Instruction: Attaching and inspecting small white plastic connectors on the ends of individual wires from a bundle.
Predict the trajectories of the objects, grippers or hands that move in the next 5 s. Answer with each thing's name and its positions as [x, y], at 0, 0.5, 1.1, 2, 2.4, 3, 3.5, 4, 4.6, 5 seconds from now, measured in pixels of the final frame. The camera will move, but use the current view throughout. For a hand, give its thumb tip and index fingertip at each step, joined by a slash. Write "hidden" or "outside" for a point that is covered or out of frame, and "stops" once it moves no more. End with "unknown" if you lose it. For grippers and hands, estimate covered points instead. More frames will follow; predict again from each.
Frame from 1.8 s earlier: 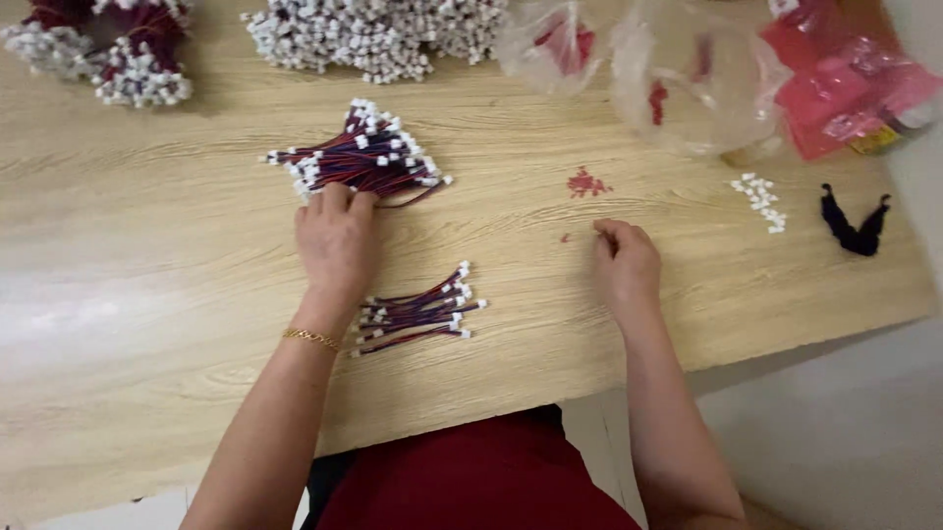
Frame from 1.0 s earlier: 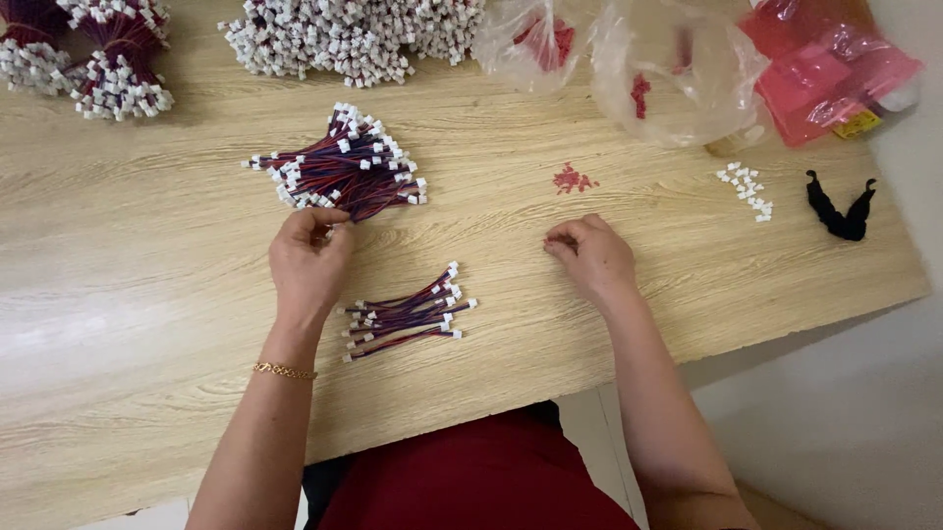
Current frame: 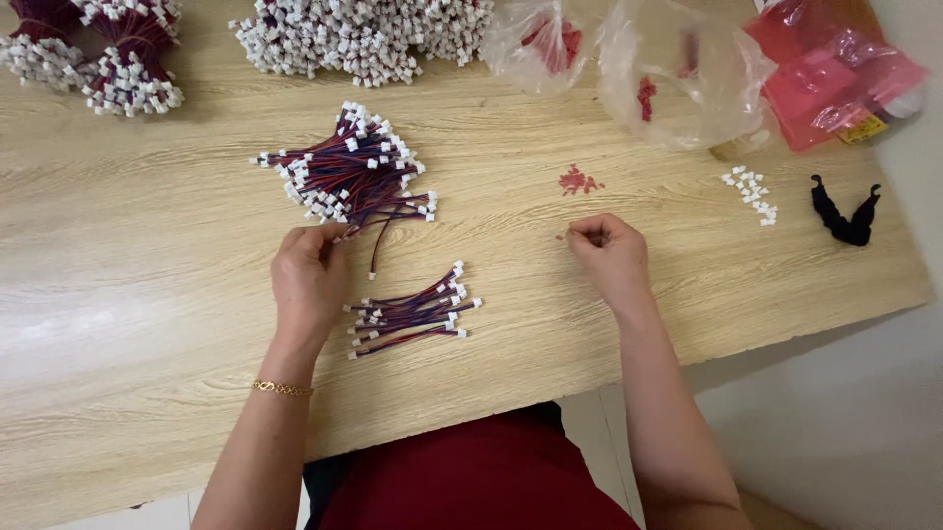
red-blue wire with white connectors: [383, 219] [379, 223] [399, 237] [416, 271] [382, 283] [394, 292] [390, 299] [394, 302] [396, 292] [415, 298]
left hand: [340, 244]/[344, 229] [343, 259]/[346, 247] [369, 282]/[367, 272] [379, 282]/[382, 266] [370, 287]/[362, 268] [378, 294]/[368, 270] [384, 298]/[377, 273] [377, 307]/[364, 276] [352, 288]/[350, 278] [346, 240]/[343, 232]
right hand: [569, 237]/[574, 227] [528, 225]/[526, 212] [580, 231]/[578, 210] [468, 266]/[468, 246] [396, 291]/[387, 282] [385, 300]/[376, 286] [386, 304]/[381, 296] [399, 304]/[390, 294] [404, 289]/[400, 282] [506, 227]/[504, 215]

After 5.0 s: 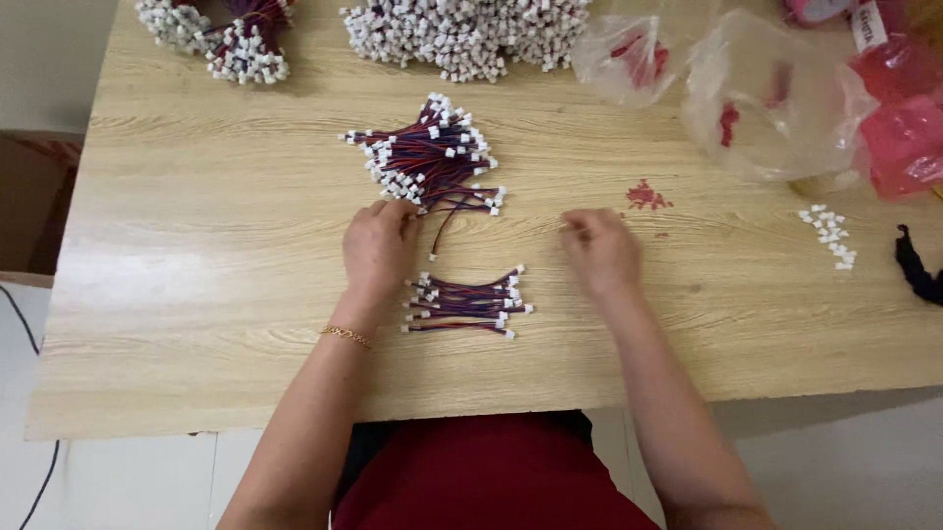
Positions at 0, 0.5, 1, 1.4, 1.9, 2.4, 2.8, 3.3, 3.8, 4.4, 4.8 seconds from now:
red-blue wire with white connectors: [455, 209] [446, 221] [446, 245] [458, 257] [473, 263] [457, 260] [463, 267] [477, 282] [456, 285] stops
left hand: [414, 220]/[413, 212] [407, 226]/[408, 222] [413, 260]/[410, 243] [424, 272]/[422, 256] [427, 274]/[427, 262] [423, 272]/[426, 260] [445, 276]/[437, 254] [457, 289]/[451, 262] [442, 288]/[435, 261] [432, 293]/[434, 271] [414, 224]/[413, 205]
right hand: [568, 230]/[568, 218] [579, 214]/[586, 215] [593, 229]/[600, 226] [568, 249]/[574, 237] [576, 231]/[577, 239] [478, 289]/[477, 271] [468, 279]/[465, 270] [464, 292]/[462, 279] [443, 296]/[446, 288] [448, 292]/[440, 277] [461, 293]/[459, 285]

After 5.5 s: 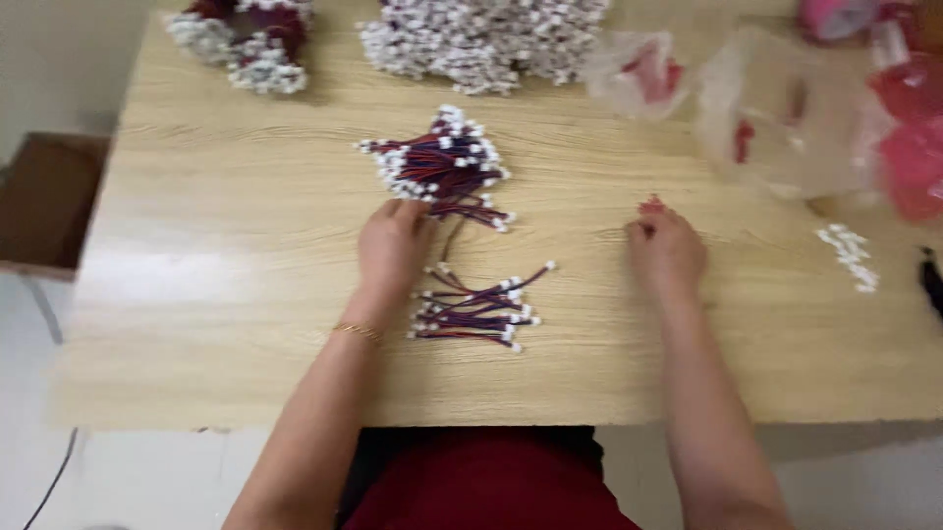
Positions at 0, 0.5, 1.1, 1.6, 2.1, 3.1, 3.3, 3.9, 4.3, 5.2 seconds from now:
red-blue wire with white connectors: hidden [452, 203] [457, 251] [453, 272] [462, 283] [465, 291] hidden hidden hidden hidden
left hand: [429, 222]/[426, 211] [427, 228]/[421, 217] [430, 262]/[431, 252] [441, 274]/[435, 251] [452, 283]/[445, 259] [432, 297]/[433, 287] [440, 270]/[429, 264] [430, 257]/[422, 257] [424, 261]/[412, 262] [430, 237]/[429, 227]
right hand: [629, 225]/[637, 225] [583, 234]/[588, 227] [473, 281]/[473, 262] [451, 279]/[442, 272] [452, 289]/[452, 281] [464, 281]/[459, 274] [483, 259]/[477, 251] [488, 221]/[497, 216] [537, 210]/[538, 192] [669, 249]/[675, 244]

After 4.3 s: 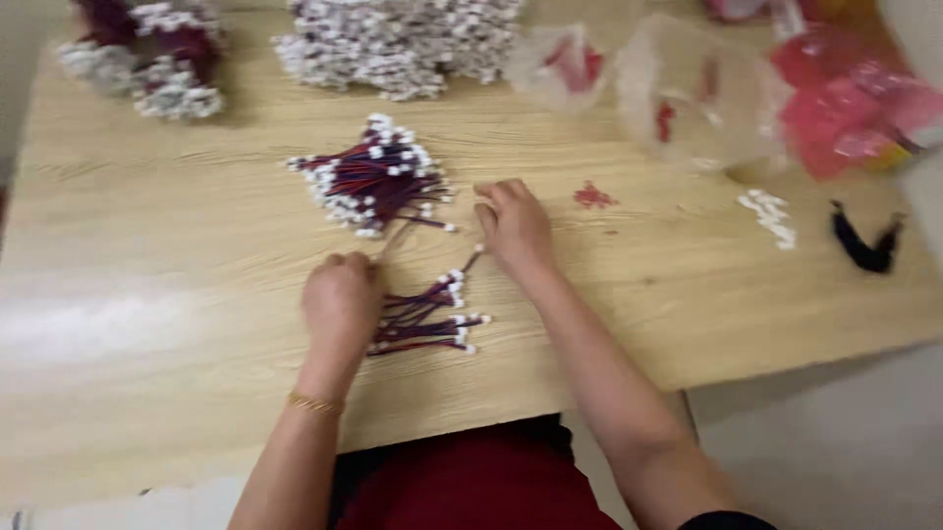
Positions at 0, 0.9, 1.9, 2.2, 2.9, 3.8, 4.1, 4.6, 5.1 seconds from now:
red-blue wire with white connectors: [395, 238] [392, 242] [403, 272] [401, 273] [404, 276] [410, 283] [410, 287] [417, 287] hidden
left hand: [373, 273]/[361, 276] [369, 250]/[366, 239] [393, 272]/[391, 261] [390, 272]/[388, 262] [393, 275]/[387, 260] [399, 283]/[391, 260] [397, 286]/[387, 256] [393, 290]/[396, 270] [420, 360]/[408, 294]
right hand: [479, 209]/[478, 190] [610, 231]/[616, 225] [411, 281]/[419, 271] [412, 277]/[411, 265] [411, 279]/[404, 265] [404, 290]/[405, 277] [413, 291]/[405, 279] [402, 286]/[390, 279] [452, 366]/[452, 261]

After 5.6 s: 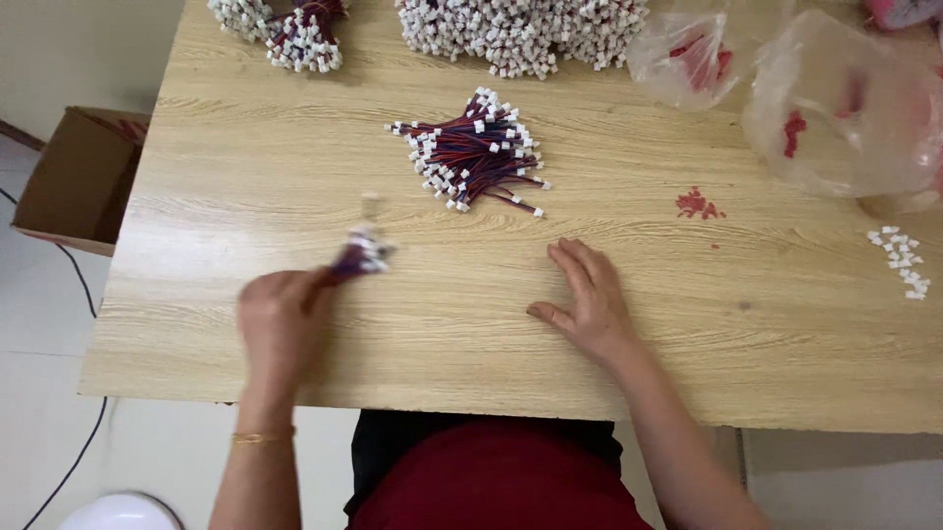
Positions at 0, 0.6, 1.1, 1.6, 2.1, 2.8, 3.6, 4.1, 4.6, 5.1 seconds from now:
small bunch of red-blue wires: [339, 268] [244, 243] stops
red-blue wire with white connectors: hidden hidden hidden [515, 221] [502, 276] [498, 263] [520, 254] [491, 274] [491, 281] [494, 281]
left hand: [327, 291]/[327, 275] [446, 155]/[445, 119] [446, 170]/[446, 164] [481, 236]/[488, 226] [463, 292]/[473, 261] [468, 281]/[464, 276] [470, 269]/[476, 267] [474, 270]/[466, 256] [479, 276]/[472, 256] [479, 272]/[473, 250]
right hand: [530, 307]/[551, 248] [524, 299]/[541, 259] [688, 239]/[690, 213] [662, 259]/[667, 242] [651, 247]/[656, 246] [644, 253]/[651, 254] [496, 284]/[496, 272] [486, 282]/[486, 278] [480, 292]/[482, 285] [487, 291]/[490, 281]

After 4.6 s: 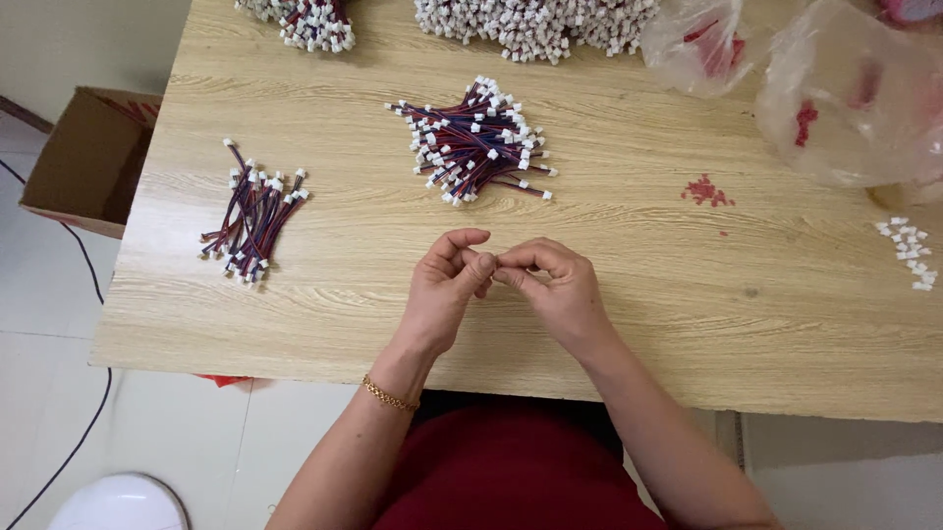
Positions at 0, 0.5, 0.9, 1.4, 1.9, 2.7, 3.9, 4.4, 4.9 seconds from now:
red-blue wire with white connectors: [501, 264] [504, 264] [501, 264] [504, 266] [501, 268] [515, 279] stops
left hand: [491, 256]/[484, 238] [491, 252]/[485, 231] [488, 253]/[481, 233] [493, 257]/[488, 240] [490, 260]/[483, 241] [429, 122]/[440, 127] [482, 270]/[479, 258] [489, 277]/[488, 265] [489, 262]/[492, 248]
right hand: [493, 271]/[495, 263] [499, 269]/[503, 260] [502, 271]/[499, 263] [503, 271]/[501, 262] [498, 278]/[492, 263] [667, 240]/[664, 229] [703, 253]/[707, 243] [696, 245]/[703, 247] [588, 249]/[588, 238]

